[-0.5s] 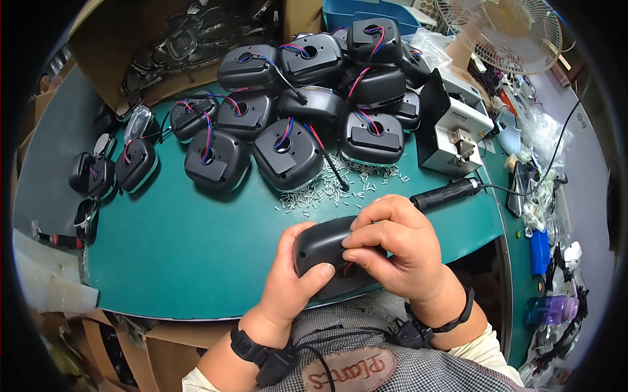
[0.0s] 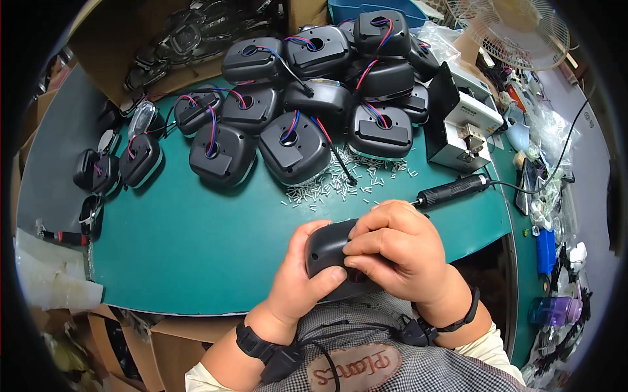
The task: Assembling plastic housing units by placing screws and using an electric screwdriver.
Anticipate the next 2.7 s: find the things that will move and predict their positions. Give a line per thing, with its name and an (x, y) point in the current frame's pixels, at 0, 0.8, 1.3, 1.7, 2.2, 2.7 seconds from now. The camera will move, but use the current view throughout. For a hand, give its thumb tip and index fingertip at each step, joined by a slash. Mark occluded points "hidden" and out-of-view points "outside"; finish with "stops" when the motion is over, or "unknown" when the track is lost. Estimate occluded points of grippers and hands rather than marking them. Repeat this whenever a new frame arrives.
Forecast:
black electric screwdriver: (451, 191) (451, 191) (451, 191) (452, 191) (493, 189) (503, 227)
left hand: (343, 270)/(330, 223) (354, 269)/(331, 225) (343, 264)/(322, 222) (331, 270)/(314, 222) (343, 248)/(326, 222) (337, 242)/(321, 220)
right hand: (350, 261)/(353, 251) (333, 268)/(334, 252) (449, 199)/(459, 181) (444, 200)/(455, 184) (466, 193)/(483, 184) (523, 243)/(512, 190)

